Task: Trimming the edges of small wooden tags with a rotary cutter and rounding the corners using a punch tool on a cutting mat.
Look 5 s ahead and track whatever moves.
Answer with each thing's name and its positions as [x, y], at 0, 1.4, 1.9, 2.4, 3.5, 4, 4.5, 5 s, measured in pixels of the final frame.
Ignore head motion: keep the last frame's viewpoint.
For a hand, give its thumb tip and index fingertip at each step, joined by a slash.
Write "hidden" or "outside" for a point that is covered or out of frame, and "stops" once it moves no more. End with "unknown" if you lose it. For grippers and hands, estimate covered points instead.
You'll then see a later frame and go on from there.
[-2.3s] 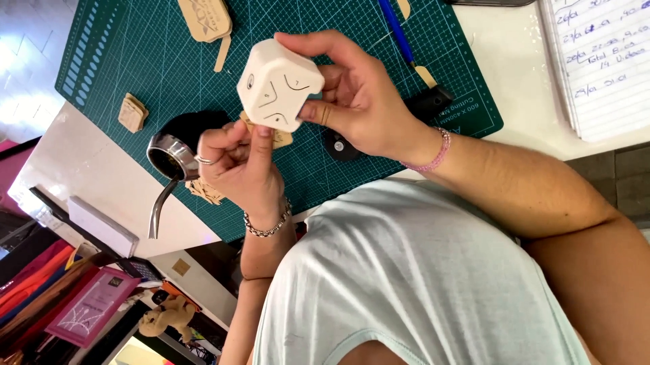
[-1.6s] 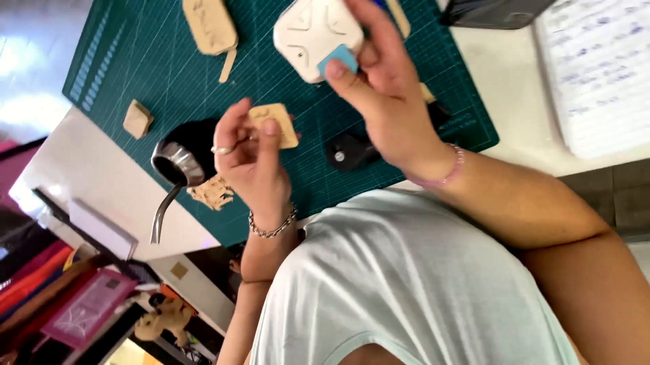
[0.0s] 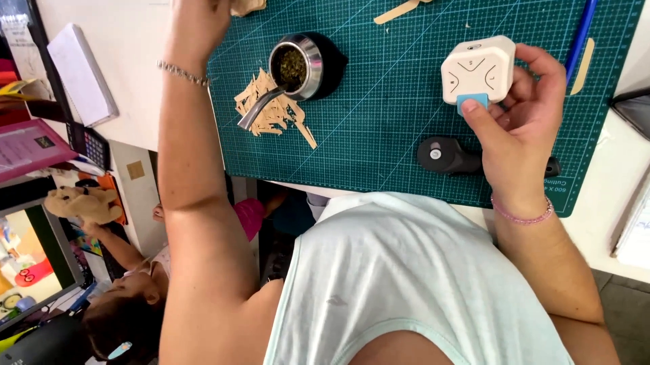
white corner punch with blue lever: [477, 73] [456, 70] [464, 65] stops
left hand: outside/[227, 1] [228, 6]/outside unknown
right hand: [467, 101]/[518, 56] [455, 102]/[502, 61] [457, 98]/[517, 52] [457, 155]/[471, 140] outside outside outside [430, 180]/[457, 176]

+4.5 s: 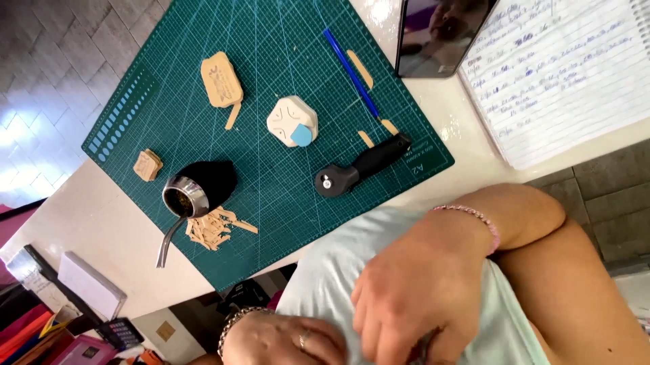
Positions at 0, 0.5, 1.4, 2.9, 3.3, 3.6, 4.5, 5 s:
black rotary cutter: [362, 165] [362, 165] [365, 164] [361, 157] [358, 140] [354, 131] [346, 133] [340, 129]
small engraved wooden tag: [221, 80] [221, 80] [221, 80] [221, 80] [221, 80] [221, 80] [227, 98] [233, 104]
left hand: outside [333, 357]/[376, 346] [312, 341]/[380, 335] [321, 309]/[380, 320] [326, 300]/[379, 311] [316, 297]/[375, 310] [238, 91]/[210, 91] [247, 94]/[216, 90]
right hand: outside/[416, 350] [320, 215]/[333, 201] [342, 175]/[329, 171] [354, 162]/[338, 132] [362, 140]/[346, 119] [363, 133]/[349, 110] [355, 149]/[346, 114] [349, 146]/[343, 111]

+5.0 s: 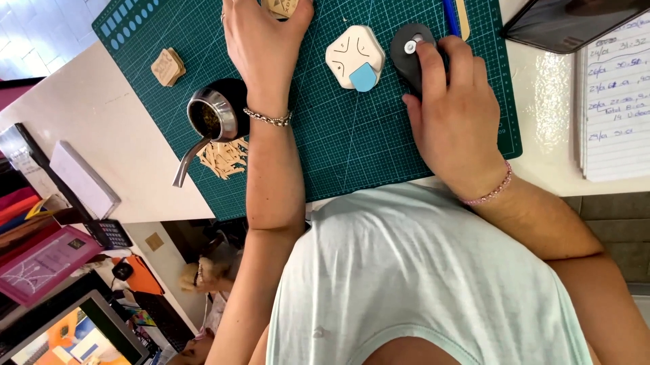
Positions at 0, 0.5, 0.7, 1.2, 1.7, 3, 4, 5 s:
black rotary cutter: [414, 69] [415, 68] [417, 62] [413, 97] [427, 123] [462, 151] [482, 106] [426, 136]
small engraved wooden tag: [281, 6] [339, 78] [366, 112] [372, 141] [375, 135] [403, 104] [406, 94] [408, 103]
right hand: [411, 95]/[423, 48] [411, 91]/[425, 41] [415, 85]/[429, 33] [406, 115]/[427, 66] [421, 132]/[433, 99] [456, 170]/[458, 156] [459, 119]/[494, 102] [436, 144]/[444, 117]

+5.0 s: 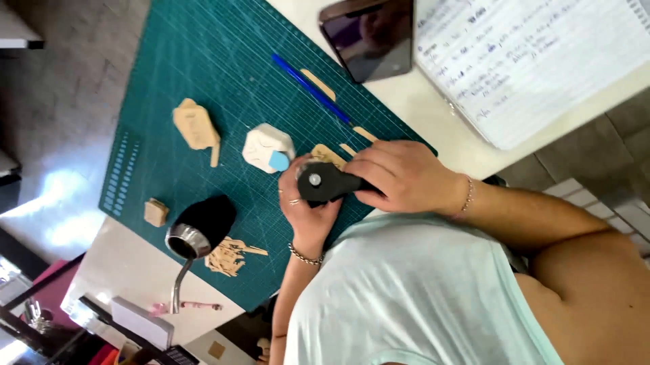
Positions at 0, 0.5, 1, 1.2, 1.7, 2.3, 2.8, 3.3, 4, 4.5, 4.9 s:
black rotary cutter: [340, 184] [359, 138] [355, 136] [352, 138] [351, 138] [352, 137] [361, 170] [372, 185] [370, 181] stops
small engraved wooden tag: [327, 156] [317, 157] [313, 157] [314, 158] [314, 159] [313, 160] [310, 156] stops
left hand: [336, 184]/[303, 160] [324, 170]/[296, 152] [320, 171]/[297, 157] [321, 171]/[297, 158] [321, 172]/[299, 159] [318, 173]/[310, 160] [317, 167]/[309, 163] [316, 169]/[307, 162] [312, 170]/[305, 163] [311, 169]/[304, 160] [309, 164]/[303, 161]
right hand: [351, 187]/[346, 165] [357, 155]/[373, 129] [341, 161]/[371, 130] [339, 161]/[369, 131] [334, 162]/[367, 133] [332, 163]/[368, 133] [366, 191]/[373, 171] [366, 204]/[382, 180] [364, 200]/[386, 178] [362, 201]/[383, 185] [368, 200]/[387, 190]

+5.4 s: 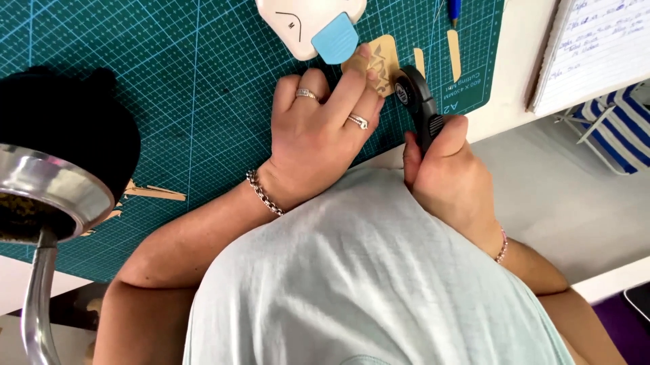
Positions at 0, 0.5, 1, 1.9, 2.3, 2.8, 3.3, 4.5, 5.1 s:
black rotary cutter: [421, 108] [419, 91] [436, 58] [452, 65] [479, 71] [484, 79] [486, 95] stops
small engraved wooden tag: [377, 66] [372, 64] [379, 74] [389, 107] [383, 107] [399, 104] [389, 87] [392, 81] [393, 83]
left hand: [379, 80]/[363, 90] [361, 82]/[364, 80] [386, 94]/[373, 86] [365, 121]/[402, 88] [363, 114]/[383, 98] [417, 110]/[386, 94] [407, 104]/[373, 71] [391, 96]/[392, 83] [391, 98]/[392, 85]
right hand: [410, 139]/[442, 133] [408, 123]/[445, 117] [407, 89]/[451, 76] [453, 83]/[474, 68] [468, 87]/[494, 75] [467, 94]/[496, 79] [465, 107]/[497, 89] [457, 121]/[481, 107] [456, 119]/[482, 108]

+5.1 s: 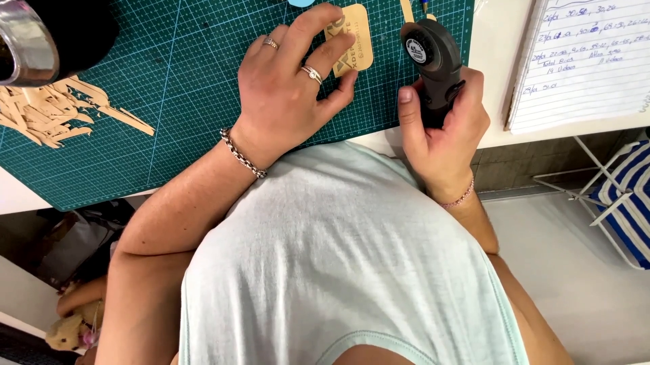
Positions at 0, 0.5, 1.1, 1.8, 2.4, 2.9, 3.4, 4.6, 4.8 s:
black rotary cutter: [437, 73] [437, 70] [434, 69] [431, 68] [399, 94] [396, 93] [396, 98] [405, 80] [404, 70]
small engraved wooden tag: [350, 40] [350, 40] [349, 41] [350, 42] [348, 38] [348, 35] [353, 28] [341, 4] [341, 2]
left hand: [350, 59]/[347, 38] [348, 58]/[347, 40] [346, 60]/[345, 41] [348, 59]/[345, 42] [351, 59]/[346, 44] [351, 56]/[344, 42] [356, 52]/[346, 38] [317, 18]/[335, 26] [305, 18]/[329, 39]
right hand: [407, 87]/[435, 85] [407, 88]/[435, 83] [405, 88]/[434, 83] [404, 88]/[436, 75] [386, 122]/[411, 104] [382, 123]/[409, 106] [379, 126]/[409, 119] [388, 106]/[420, 102] [387, 97]/[420, 93]

